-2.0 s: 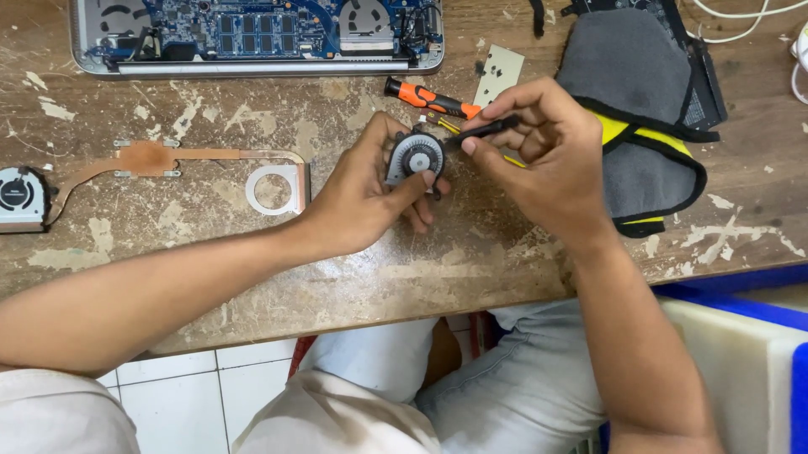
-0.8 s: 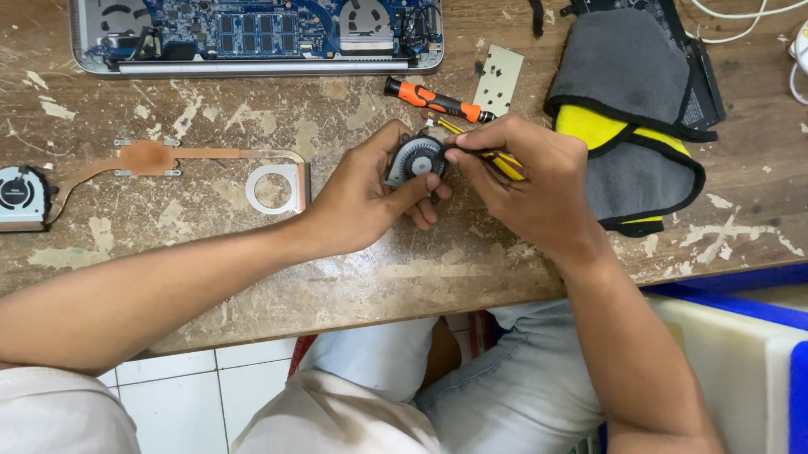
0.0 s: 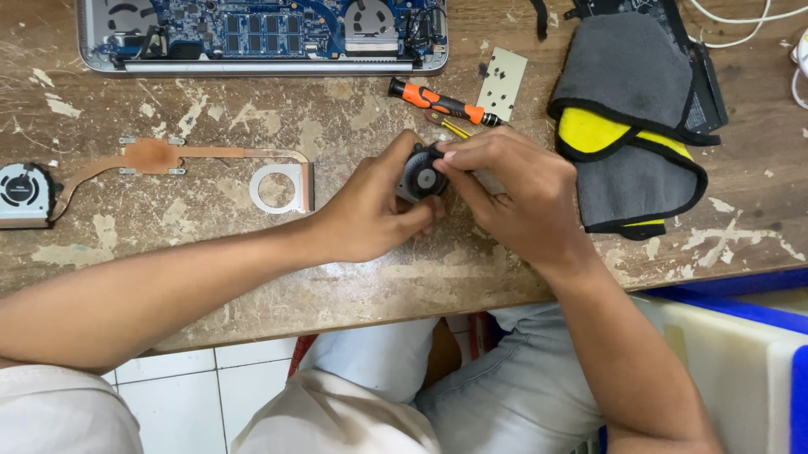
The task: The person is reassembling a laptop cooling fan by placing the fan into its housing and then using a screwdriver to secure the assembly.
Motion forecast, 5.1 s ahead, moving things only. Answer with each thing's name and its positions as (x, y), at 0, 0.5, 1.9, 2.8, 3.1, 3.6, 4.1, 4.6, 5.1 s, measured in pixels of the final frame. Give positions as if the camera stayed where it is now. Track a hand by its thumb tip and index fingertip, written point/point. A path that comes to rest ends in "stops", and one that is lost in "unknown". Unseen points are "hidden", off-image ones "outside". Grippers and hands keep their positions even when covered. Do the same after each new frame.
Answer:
small laptop blower fan: (423, 174) (420, 168) (421, 153) (424, 151) (425, 154) (426, 159) (429, 164) (427, 162) (424, 158)
small black cleaning brush: hidden hidden (486, 158) (481, 163) (470, 167) (471, 163) (475, 150) hidden hidden
left hand: (437, 210)/(434, 178) (434, 201)/(428, 173) (420, 196)/(429, 121) (430, 188)/(434, 119) (429, 190)/(436, 120) (433, 194)/(444, 130) (437, 198)/(446, 141) (436, 204)/(450, 154) (432, 203)/(450, 157)
right hand: (437, 167)/(447, 165) (446, 165)/(463, 176) (468, 161)/(475, 130) (461, 170)/(457, 163) (448, 179)/(446, 162) (449, 181)/(444, 166) (455, 156)/(452, 149) (426, 185)/(418, 177) (438, 179)/(423, 172)

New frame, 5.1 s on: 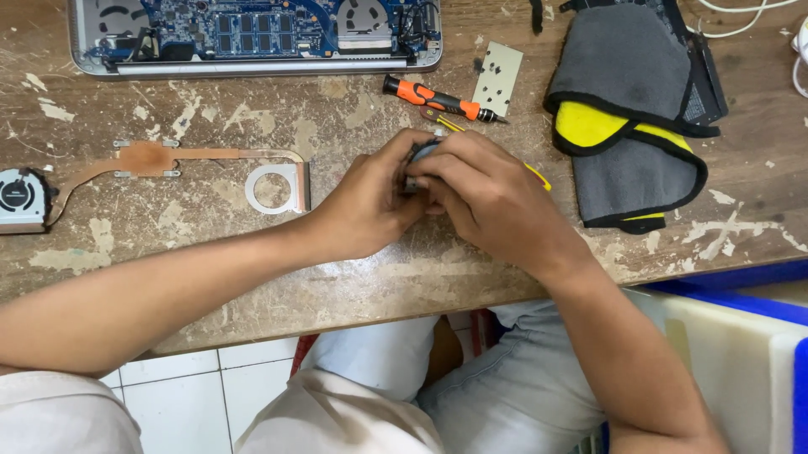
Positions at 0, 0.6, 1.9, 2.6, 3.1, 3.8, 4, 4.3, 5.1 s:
small laptop blower fan: (420, 156) (427, 161) (430, 170) (427, 175) (426, 157) stops
small black cleaning brush: hidden (474, 154) (465, 152) (448, 158) hidden hidden hidden hidden hidden
left hand: (429, 201)/(446, 155) (437, 191)/(443, 148) (442, 206)/(446, 154) (442, 207)/(446, 163) (410, 162)/(453, 142) (411, 148)/(446, 132) stops
right hand: (434, 177)/(418, 170) (454, 164)/(451, 161) (454, 155)/(455, 156) (435, 162)/(428, 159) (433, 190)/(423, 185) (417, 197)/(411, 191) (422, 189)/(418, 182) (420, 192)/(415, 186) (451, 173)/(451, 168)

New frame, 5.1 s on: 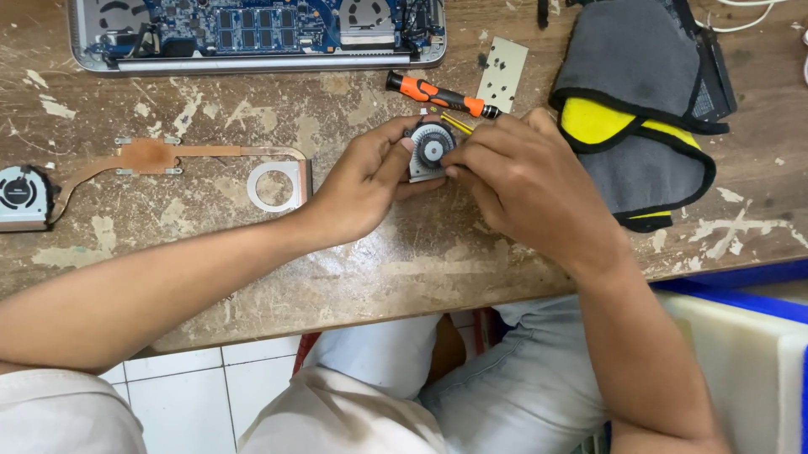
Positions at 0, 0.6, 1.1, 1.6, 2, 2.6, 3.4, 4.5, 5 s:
small laptop blower fan: (431, 151) (429, 152) (429, 151) (434, 160) (435, 159) (437, 165) (439, 165) (431, 173) (433, 168)
left hand: (415, 141)/(447, 128) (413, 143)/(443, 123) (414, 142)/(445, 125) (422, 145)/(453, 136) (419, 145)/(455, 133) (424, 147)/(456, 151) (427, 147)/(458, 156) (423, 148)/(451, 137) (419, 146)/(449, 137)
right hand: (454, 170)/(453, 164) (454, 181)/(446, 176) (445, 186)/(436, 179) (451, 158)/(444, 153) (460, 145)/(458, 141) (447, 146)/(444, 145) (444, 153)/(442, 147) (442, 160)/(449, 162) (464, 137)/(460, 134)

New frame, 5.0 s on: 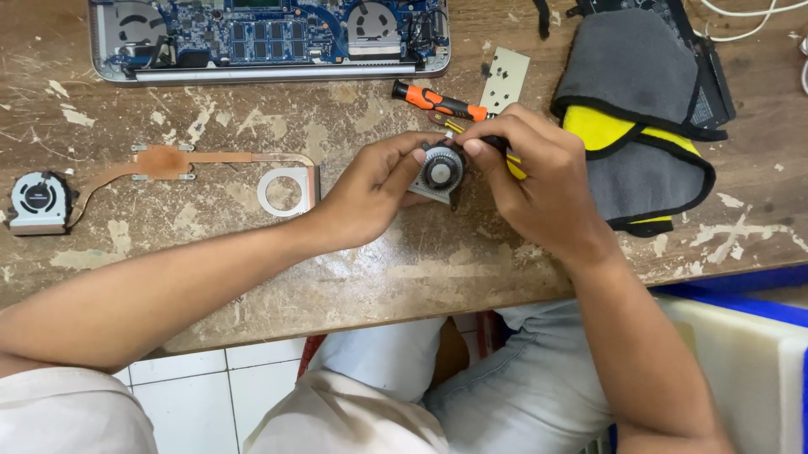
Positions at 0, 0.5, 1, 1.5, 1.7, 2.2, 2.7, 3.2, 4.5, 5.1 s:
small laptop blower fan: (438, 173) (436, 171) (431, 159) (429, 157) (430, 157) (435, 163) (435, 158) (442, 161) (431, 188) (438, 180)
small black cleaning brush: (490, 143) (485, 146) (479, 151) (482, 143) (482, 141) (484, 141) (516, 123) (502, 134) (492, 151) (484, 146)
left hand: (425, 152)/(454, 142) (427, 150)/(459, 138) (418, 142)/(444, 122) (415, 142)/(438, 115) (417, 141)/(442, 118) (419, 144)/(443, 122) (427, 159)/(441, 117) (443, 187)/(445, 125) (431, 162)/(431, 147) (446, 196)/(446, 136)
right hand: (469, 142)/(465, 140) (462, 151)/(462, 150) (454, 160)/(452, 157) (454, 147)/(454, 147) (456, 142)/(457, 139) (458, 140)/(460, 141) (485, 111)/(487, 114) (474, 125)/(477, 123) (460, 164)/(464, 157) (452, 162)/(455, 152)

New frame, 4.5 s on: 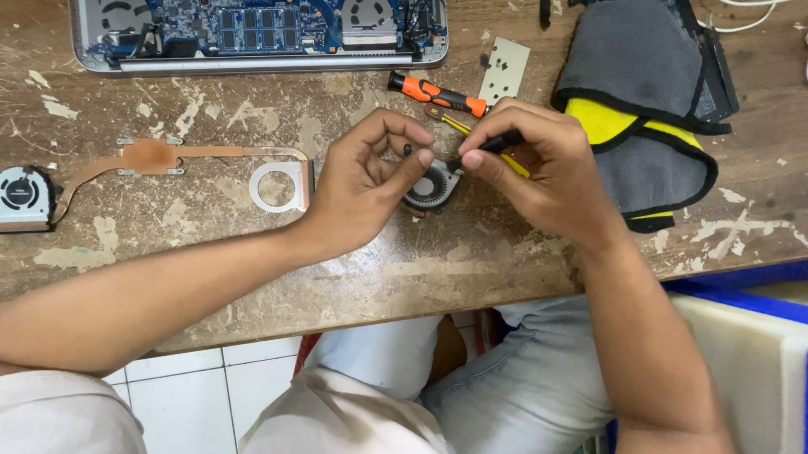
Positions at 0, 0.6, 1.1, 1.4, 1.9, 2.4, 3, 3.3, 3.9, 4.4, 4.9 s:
small laptop blower fan: (429, 184) (436, 176) (434, 180) (434, 175) (432, 182) (435, 191) (434, 176) (437, 179) (440, 166) (437, 162) (436, 160)
small black cleaning brush: (492, 146) (482, 141) (470, 152) (476, 151) (467, 151) (469, 153) (472, 154) (466, 159) (501, 138) (484, 188) (484, 188)
left hand: (429, 157)/(429, 141) (444, 192)/(444, 131) (450, 198)/(453, 143) (442, 184)/(452, 130) (448, 197)/(455, 139) (454, 221)/(461, 154) (447, 216)/(432, 146) (443, 221)/(443, 161) (444, 210)/(443, 145) (442, 204)/(448, 134) (436, 192)/(443, 131)
right hand: (459, 160)/(463, 153) (451, 157)/(454, 147) (440, 163)/(445, 161) (448, 164)/(453, 162) (434, 167)/(439, 159) (430, 184)/(429, 177) (447, 162)/(445, 155) (444, 160)/(442, 156) (477, 142)/(478, 128) (479, 145)/(469, 132) (461, 162)/(469, 134)

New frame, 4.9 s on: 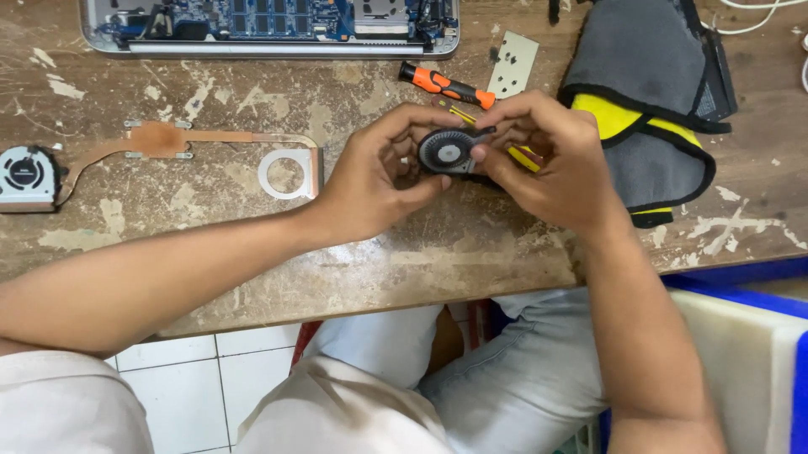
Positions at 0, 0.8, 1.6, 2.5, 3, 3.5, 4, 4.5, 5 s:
small laptop blower fan: (449, 151) (360, 164) (366, 150) (314, 168) (318, 165) (316, 165) (317, 164) (328, 153) (320, 162)
copper heat pipe assembly with fan housing: (158, 139) (144, 161) (159, 152) (172, 149) (177, 147) (170, 142) (178, 142) (162, 149) (180, 188)
left hand: (448, 183)/(458, 123) (288, 195)/(291, 145) (254, 138)/(259, 139) (277, 164)/(297, 139) (294, 193)/(302, 145) (272, 171)/(294, 128) (269, 141)/(268, 125) (272, 143)/(258, 150) (292, 185)/(281, 143)
right hand: (473, 154)/(482, 127) (387, 166)/(382, 168) (371, 177)/(368, 138) (320, 197)/(308, 148) (322, 197)/(316, 153) (321, 199)/(319, 157) (315, 189)/(320, 147) (327, 165)/(325, 130) (323, 165)/(329, 174)

